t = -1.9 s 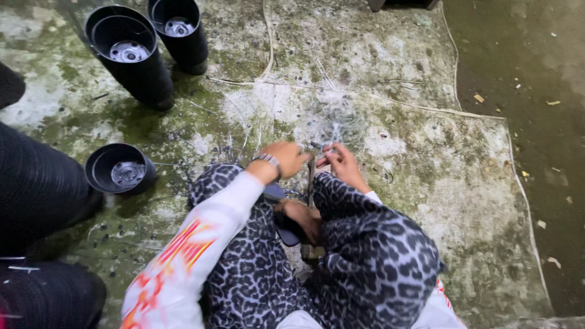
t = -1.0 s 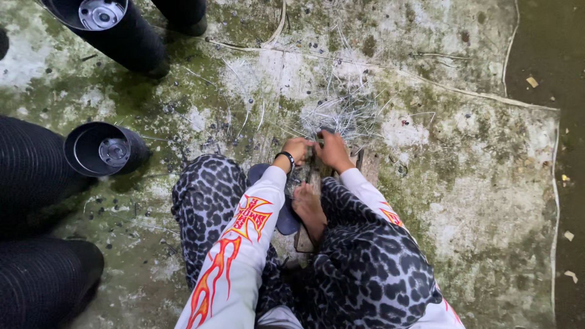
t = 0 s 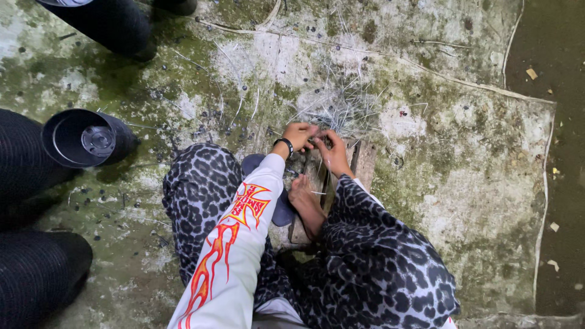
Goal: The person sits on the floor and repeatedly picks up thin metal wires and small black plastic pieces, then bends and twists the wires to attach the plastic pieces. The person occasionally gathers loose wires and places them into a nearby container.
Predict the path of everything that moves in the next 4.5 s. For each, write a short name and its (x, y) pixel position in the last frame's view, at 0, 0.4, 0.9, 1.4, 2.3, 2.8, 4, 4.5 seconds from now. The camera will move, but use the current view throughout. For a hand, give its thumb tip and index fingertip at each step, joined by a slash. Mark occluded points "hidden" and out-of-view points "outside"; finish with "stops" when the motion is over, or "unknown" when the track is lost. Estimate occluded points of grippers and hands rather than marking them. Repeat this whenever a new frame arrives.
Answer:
left hand: (313, 128)/(316, 128) (316, 129)/(315, 124) (313, 123)/(311, 119) (306, 127)/(307, 120) (288, 119)/(291, 120) (294, 115)/(296, 116) (299, 128)/(294, 113) (310, 131)/(298, 109)
right hand: (316, 139)/(319, 137) (320, 142)/(323, 145) (338, 137)/(334, 137) (337, 138)/(331, 136) (335, 143)/(327, 141) (332, 143)/(326, 142) (339, 143)/(331, 143) (348, 141)/(337, 140)

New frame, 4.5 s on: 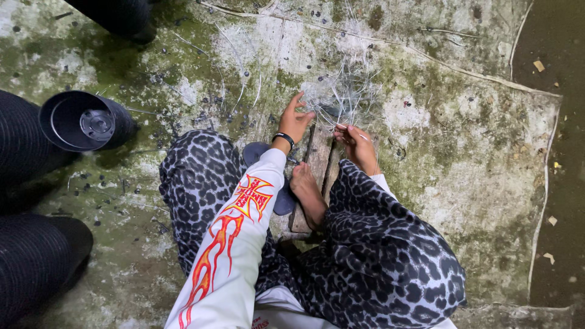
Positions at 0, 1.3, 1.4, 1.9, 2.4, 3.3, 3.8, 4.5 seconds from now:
left hand: (313, 116)/(302, 93) (317, 123)/(312, 105) (316, 121)/(311, 104) (307, 117)/(317, 103) stops
right hand: (351, 127)/(340, 126) (346, 140)/(340, 138) (343, 140)/(339, 138) (356, 123)/(361, 116) (332, 126)/(323, 115) (327, 122)/(327, 115) (327, 118)/(328, 114) (327, 121)/(318, 116)

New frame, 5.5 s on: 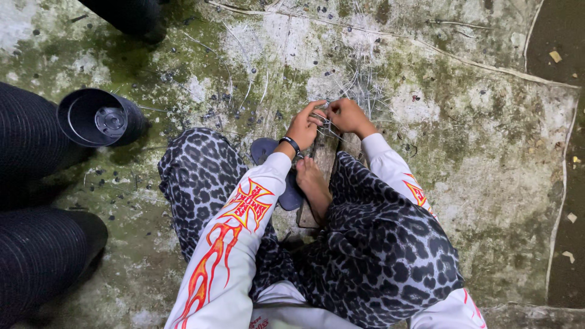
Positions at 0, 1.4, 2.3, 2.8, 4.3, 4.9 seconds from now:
bunch of thin metal wires: (326, 121) (335, 107) (336, 104) (340, 116) (335, 124) (332, 136)
left hand: (311, 126)/(325, 102) (329, 124)/(336, 110) (327, 123)/(330, 109) (323, 117)/(334, 107) (332, 122)/(331, 112) (316, 144)/(308, 130)
right hand: (331, 113)/(330, 113) (342, 102)/(343, 100) (344, 104)/(342, 102) (369, 124)/(365, 121) (341, 136)/(342, 139) (349, 136)/(349, 138)

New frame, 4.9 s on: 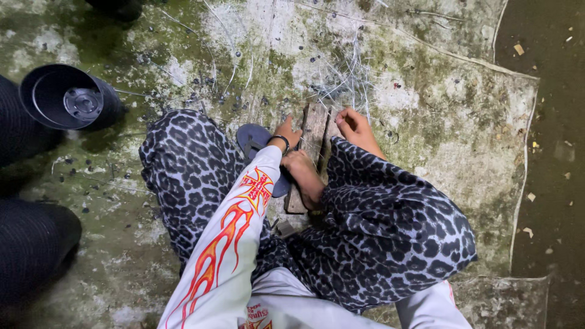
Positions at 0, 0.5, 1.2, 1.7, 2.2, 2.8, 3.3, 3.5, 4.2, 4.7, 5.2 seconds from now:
bunch of thin metal wires: (318, 122) (313, 114) (274, 56) (297, 50) (317, 40) (338, 48) (330, 55) (321, 51) (300, 43) (296, 38) (301, 52)
left hand: (302, 131)/(292, 116) (284, 104)/(282, 101) outside (257, 14)/outside (304, 37)/(301, 19) (329, 57)/(330, 43) (313, 39)/(331, 40) (311, 34)/(323, 33) outside outside outside
right hand: (337, 120)/(337, 122) (348, 116)/(350, 120) (298, 158)/(295, 158) (344, 96)/(338, 92) (325, 52)/(324, 19) (343, 55)/(346, 66) (339, 66)/(328, 70) (332, 76)/(321, 74) (343, 100)/(345, 114) (380, 96)/(372, 107) (378, 98)/(377, 118)

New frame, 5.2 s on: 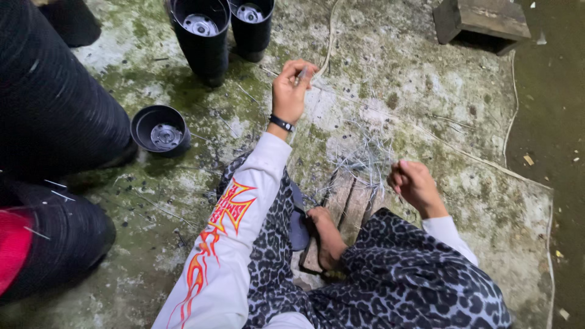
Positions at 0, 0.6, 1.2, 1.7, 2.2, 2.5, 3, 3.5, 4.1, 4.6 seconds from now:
bunch of thin metal wires: (347, 119) (350, 194) (324, 209) (290, 192) (300, 158) (297, 162) (291, 146) (280, 185) (309, 150) (297, 188)
left hand: (310, 70)/(314, 71) (281, 176)/(293, 180) (283, 240)/(283, 258) (253, 210)/(257, 233) (239, 174)/(249, 186) (221, 160)/(231, 167) (250, 164)/(251, 173) (245, 210)/(248, 222) (271, 159)/(270, 170) (265, 205)/(264, 218)
right hand: (402, 162)/(400, 178) (430, 190)/(426, 206) (415, 182)/(405, 188) (370, 186)/(363, 188) (353, 180)/(345, 183) (358, 176)/(352, 187) (344, 205)/(340, 212) (347, 176)/(348, 191) (357, 225)/(355, 238) (375, 187)/(371, 205)

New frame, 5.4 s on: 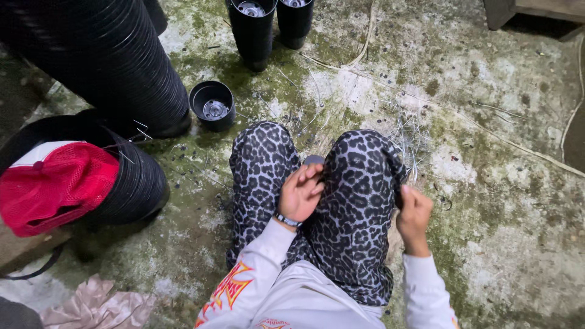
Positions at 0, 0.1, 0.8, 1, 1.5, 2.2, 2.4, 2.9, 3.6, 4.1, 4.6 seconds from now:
bunch of thin metal wires: (334, 151) (324, 168) (316, 109) (320, 108) (331, 99) (312, 120) (314, 117) (322, 136) hidden hidden hidden
left hand: (300, 169)/(299, 179) (293, 181)/(291, 193) (235, 74)/(230, 78) (243, 71)/(240, 71) (244, 50)/(244, 53) (247, 85)/(251, 90) (259, 82)/(263, 90) (304, 91)/(294, 85) (317, 97)/(312, 98) (322, 98)/(320, 97) (342, 112)/(339, 108)
right hand: (406, 187)/(403, 204) (408, 171)/(402, 184) (390, 147)/(401, 165) (389, 152)/(405, 169) (394, 135)/(402, 151) (362, 147)/(355, 151) (352, 151)/(346, 154) (329, 154)/(323, 157) (318, 99)/(332, 94) (323, 150)/(326, 142) (334, 186)/(337, 184)

